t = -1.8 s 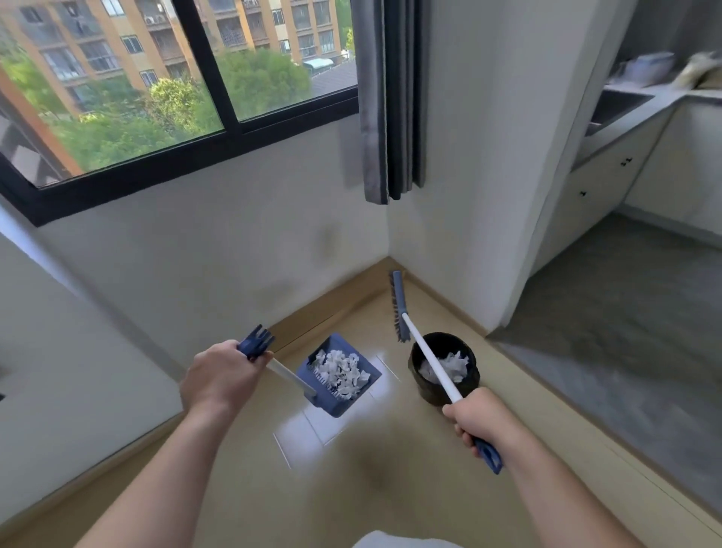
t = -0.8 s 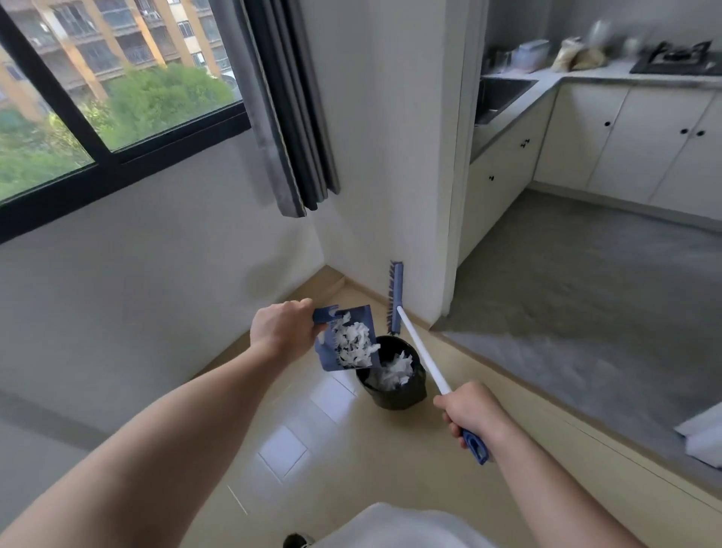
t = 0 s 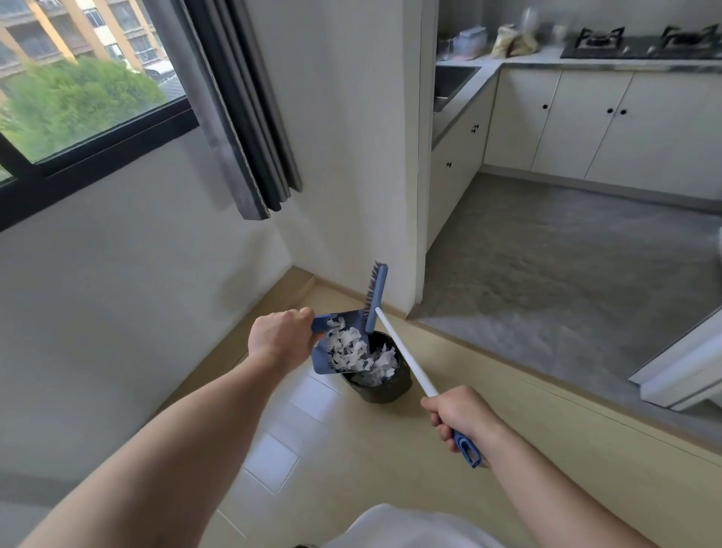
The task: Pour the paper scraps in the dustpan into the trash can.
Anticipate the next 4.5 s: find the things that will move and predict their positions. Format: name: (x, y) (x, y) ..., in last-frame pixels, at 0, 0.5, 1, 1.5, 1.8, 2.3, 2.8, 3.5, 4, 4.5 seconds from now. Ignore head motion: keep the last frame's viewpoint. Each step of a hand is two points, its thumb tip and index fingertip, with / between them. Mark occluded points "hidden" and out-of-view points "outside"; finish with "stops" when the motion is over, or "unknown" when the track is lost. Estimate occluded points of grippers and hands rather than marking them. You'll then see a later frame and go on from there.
blue broom with white handle: (406, 355) (410, 376) (413, 364) (413, 373) (420, 370) (413, 368) (419, 375) (408, 357) (420, 370) (417, 357)
right hand: (426, 406)/(434, 416) (432, 425)/(431, 433) (437, 411)/(444, 419) (435, 417)/(436, 421) (441, 418)/(440, 423) (437, 414)/(445, 419) (443, 422)/(442, 428) (433, 406)/(442, 412) (440, 418)/(446, 424) (438, 402)/(447, 406)

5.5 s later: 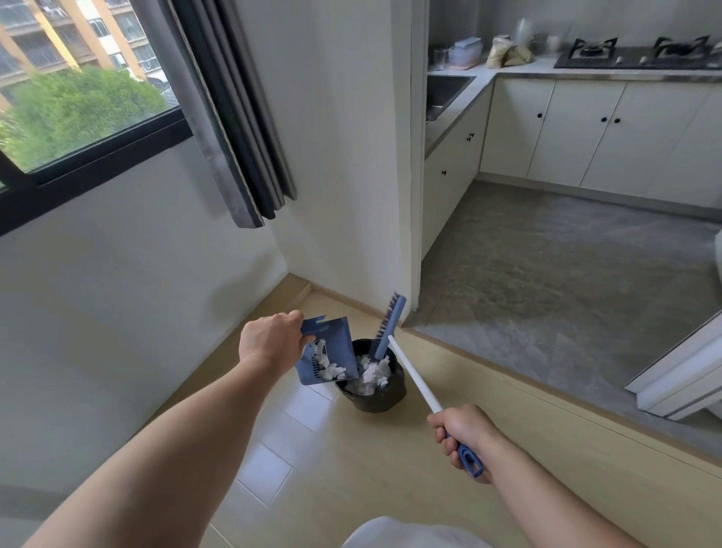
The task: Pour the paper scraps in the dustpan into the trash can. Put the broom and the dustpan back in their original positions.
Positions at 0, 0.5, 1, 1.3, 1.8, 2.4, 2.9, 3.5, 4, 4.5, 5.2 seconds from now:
blue dustpan with long white handle: (326, 351) (329, 351) (330, 348) (328, 351) (326, 348) (333, 342) (340, 338) (346, 332) (340, 329) (331, 365) (428, 481)
blue broom with white handle: (416, 377) (400, 371) (397, 388) (408, 386) (411, 379) (414, 380) (417, 379) (418, 378) (420, 376) (414, 346) (461, 363)
left hand: (313, 327)/(293, 324) (316, 327)/(296, 324) (316, 325)/(297, 323) (314, 328)/(294, 325) (311, 326)/(293, 326) (322, 336)/(306, 330) (314, 339)/(310, 335) (319, 332)/(316, 326) (317, 330)/(315, 323) (310, 279)/(296, 281) (390, 371)/(381, 356)
right hand: (432, 424)/(437, 429) (424, 416)/(426, 420) (421, 435)/(429, 436) (430, 434)/(434, 436) (431, 429)/(437, 435) (435, 432)/(434, 437) (439, 434)/(435, 437) (438, 432)/(437, 437) (440, 430)/(440, 436) (416, 353)/(414, 367) (431, 299)/(447, 320)

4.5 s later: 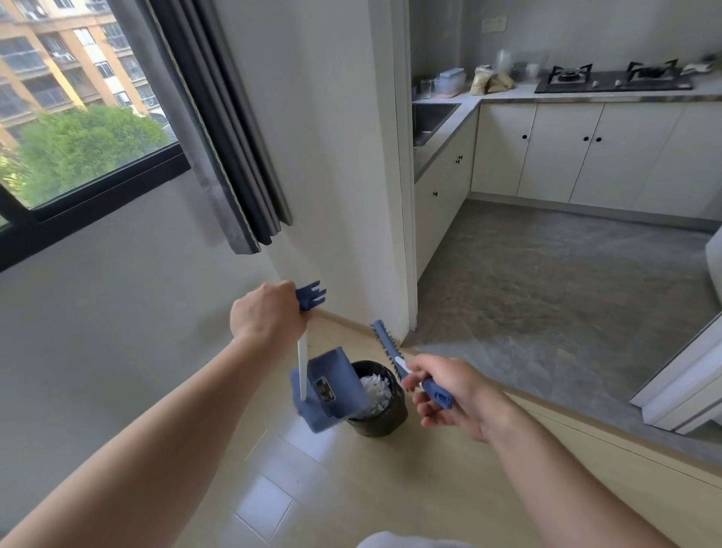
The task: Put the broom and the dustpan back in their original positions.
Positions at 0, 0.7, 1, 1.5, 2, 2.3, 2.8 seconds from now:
blue dustpan with long white handle: (324, 388) (422, 503) (440, 491) (436, 485) (438, 495) (441, 486) (453, 458)
blue broom with white handle: (403, 365) (449, 381) (459, 380) (453, 392) (443, 403) (443, 404) (448, 408)
left hand: (302, 303)/(287, 306) (382, 391)/(373, 377) (427, 401)/(414, 370) (444, 402)/(433, 360) (437, 405)/(430, 361) (445, 407)/(429, 365) (371, 351)/(376, 334)
right hand: (405, 372)/(404, 386) (418, 319)/(434, 339) (425, 295)/(425, 300) (420, 278)/(451, 314) (412, 300)/(441, 327) (421, 306)/(448, 337) (429, 344)/(445, 365)

